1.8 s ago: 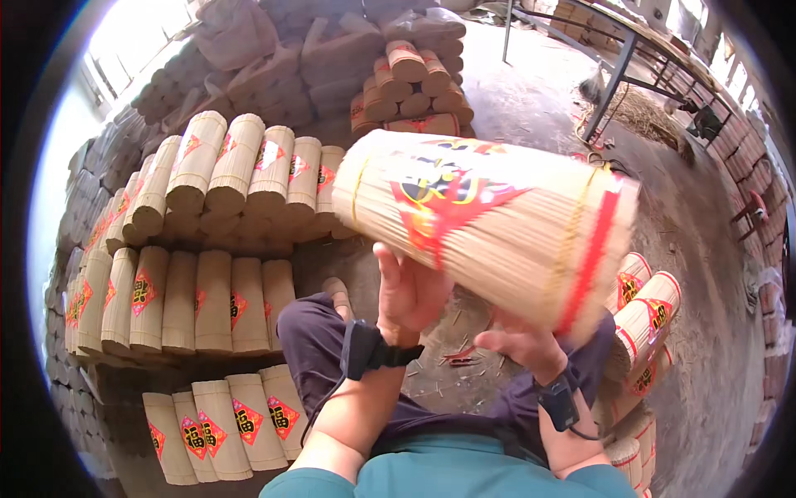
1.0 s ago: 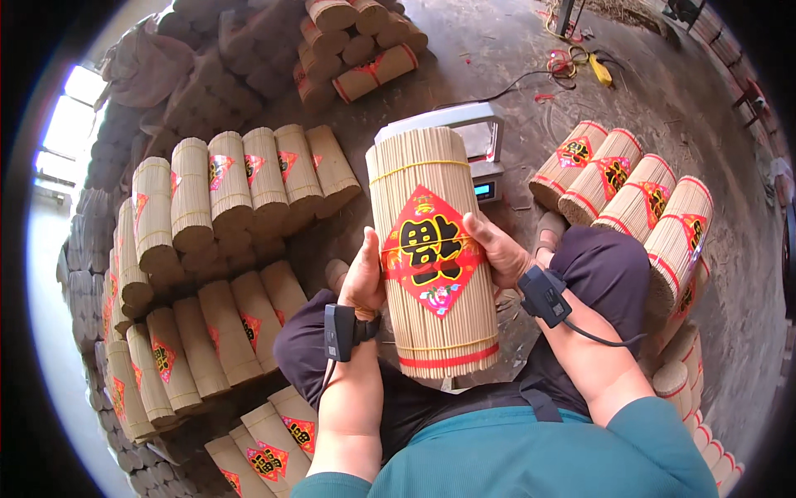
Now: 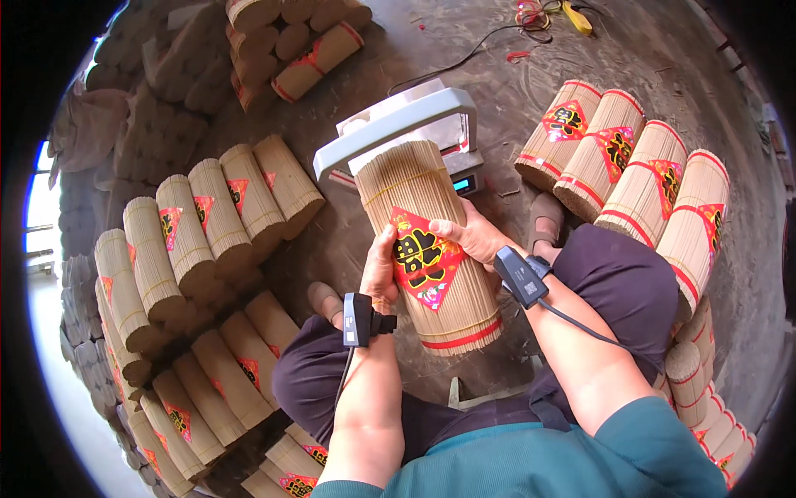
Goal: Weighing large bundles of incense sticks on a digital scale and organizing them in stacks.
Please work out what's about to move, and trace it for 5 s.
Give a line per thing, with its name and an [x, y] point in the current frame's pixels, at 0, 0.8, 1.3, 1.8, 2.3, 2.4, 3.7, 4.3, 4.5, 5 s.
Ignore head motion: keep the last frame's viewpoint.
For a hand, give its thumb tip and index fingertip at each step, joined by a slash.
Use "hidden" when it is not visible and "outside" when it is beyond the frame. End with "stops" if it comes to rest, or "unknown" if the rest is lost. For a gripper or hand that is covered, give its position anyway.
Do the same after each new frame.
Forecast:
incense stick bundle with red diamond label: [428, 250] [427, 238] [425, 240] [429, 238] [434, 239] [440, 237] [522, 332] [734, 416] [715, 425] [699, 424]
left hand: [391, 226]/[411, 224] [394, 211]/[412, 216] [399, 206]/[416, 211] [387, 209]/[410, 212] [383, 211]/[406, 217] unknown
right hand: [433, 224]/[437, 201] [433, 205]/[437, 201] [437, 204]/[441, 199] [426, 203]/[420, 196] [426, 205]/[424, 195] [428, 204]/[426, 193] [616, 314]/[530, 262] [731, 427]/[734, 393] [710, 438]/[713, 409] [700, 431]/[696, 407]

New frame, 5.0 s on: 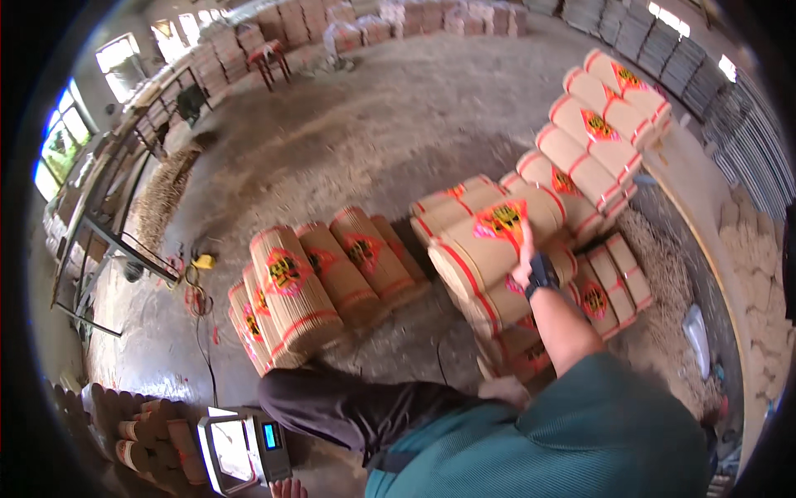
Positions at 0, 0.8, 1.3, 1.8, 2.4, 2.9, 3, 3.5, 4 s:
left hand: [268, 494]/[279, 482] [265, 490]/[273, 483] outside outside outside outside outside outside unknown
right hand: [523, 220]/[506, 224] [411, 350]/[411, 341] [262, 490]/[248, 477] outside outside outside outside outside unknown

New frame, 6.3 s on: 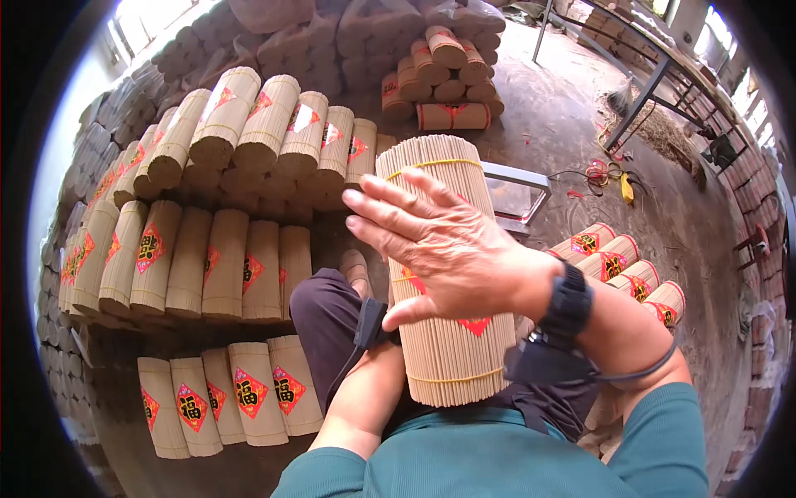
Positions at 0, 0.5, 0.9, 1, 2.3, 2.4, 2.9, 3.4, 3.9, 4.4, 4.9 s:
incense stick bundle with red diamond label: hidden hidden [458, 275] [463, 275] [472, 269] [474, 270] [478, 271] [479, 271] [480, 267] [477, 267] [480, 261]
right hand: [399, 316]/[380, 223] [434, 325]/[417, 236] [529, 232]/[479, 235] [528, 237]/[475, 246] [502, 250]/[494, 255] [504, 250]/[493, 256] [512, 251]/[492, 250] [504, 255]/[492, 253] [506, 251]/[493, 250] [501, 249]/[492, 249] [504, 242]/[489, 244]

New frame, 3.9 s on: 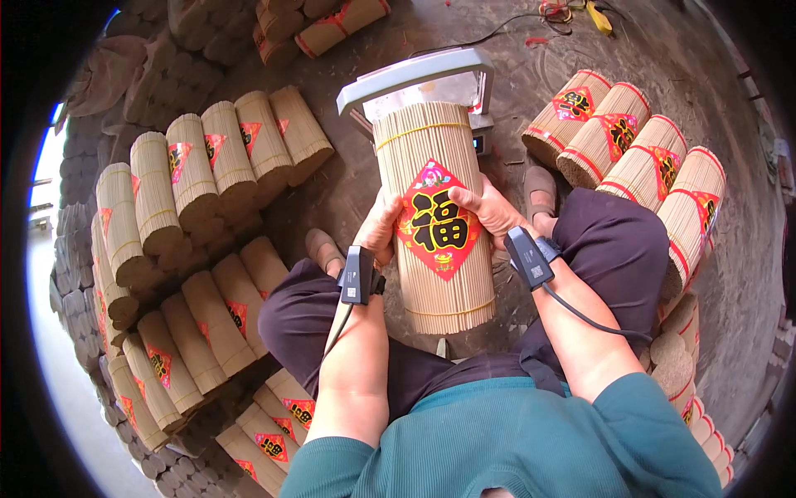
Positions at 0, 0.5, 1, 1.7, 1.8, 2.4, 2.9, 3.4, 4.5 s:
incense stick bundle with red diamond label: [434, 219] [434, 212] [435, 202] [436, 186] [437, 186] [440, 186] [438, 182] [439, 182] [420, 129]
left hand: [398, 199]/[414, 180] [405, 191]/[413, 178] [406, 182]/[410, 171] [410, 162]/[418, 162] [410, 160]/[423, 164] [413, 155]/[427, 160] [411, 183]/[429, 185] [426, 193]/[436, 186] [406, 135]/[414, 136]
right hand: [455, 193]/[448, 176] [450, 185]/[449, 171] [451, 174]/[440, 168] [451, 150]/[441, 154] [452, 149]/[440, 156] [459, 161]/[448, 168] [442, 194]/[466, 163] [443, 197]/[467, 161] [424, 132]/[460, 114]

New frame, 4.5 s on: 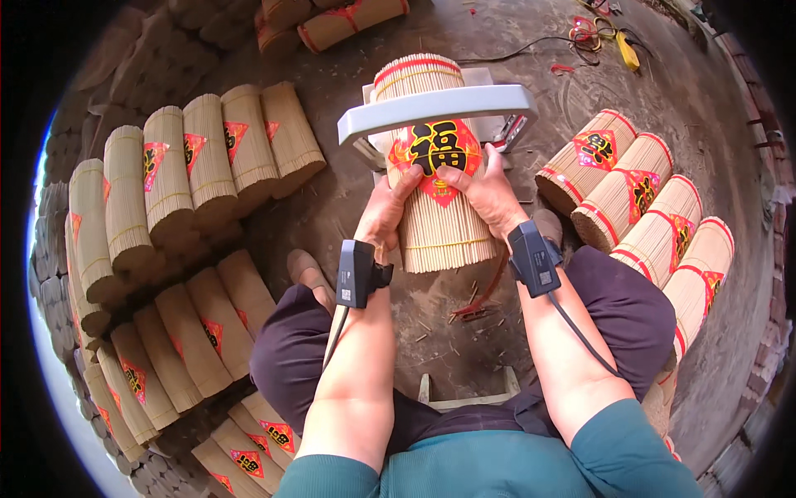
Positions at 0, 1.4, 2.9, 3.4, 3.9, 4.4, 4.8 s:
incense stick bundle with red diamond label: [434, 162] [441, 151] [437, 150] [448, 208] [440, 334] [476, 371] [451, 480]
left hand: [419, 170]/[425, 166] [431, 152]/[432, 147] [419, 178]/[428, 168] [420, 245]/[426, 229] [392, 425]/[403, 333] [367, 430]/[391, 379] outside/[298, 434]

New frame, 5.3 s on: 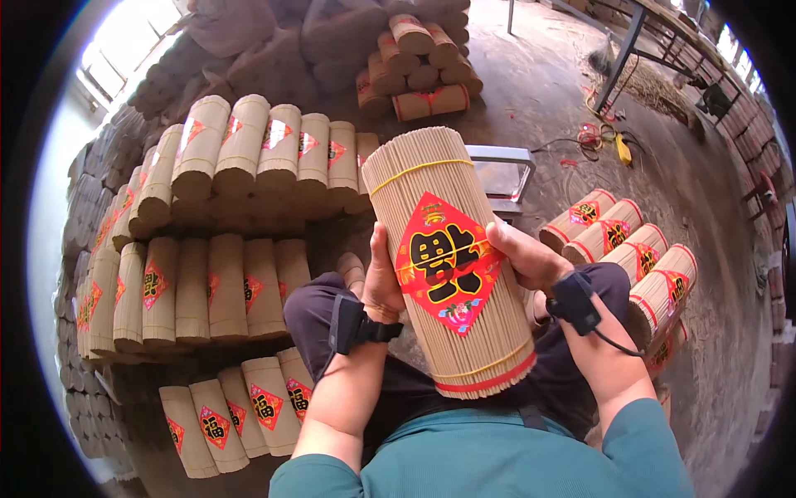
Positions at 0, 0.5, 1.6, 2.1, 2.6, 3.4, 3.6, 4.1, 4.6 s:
incense stick bundle with red diamond label: [448, 261] [457, 258] [471, 238] [478, 243] [472, 243] [463, 241] [468, 239] [469, 237] [447, 258]
left hand: [371, 224]/[427, 217] [430, 223]/[441, 225] [448, 209]/[461, 221] [456, 210]/[468, 219] [447, 210]/[461, 222] [440, 208]/[456, 221] unknown
right hand: [498, 223]/[461, 218] [495, 234]/[464, 235] [495, 216]/[481, 222] [498, 223]/[480, 227] [493, 218]/[473, 223] [486, 216]/[467, 217] [481, 217]/[466, 220] [485, 214]/[469, 217] [470, 238]/[455, 246]

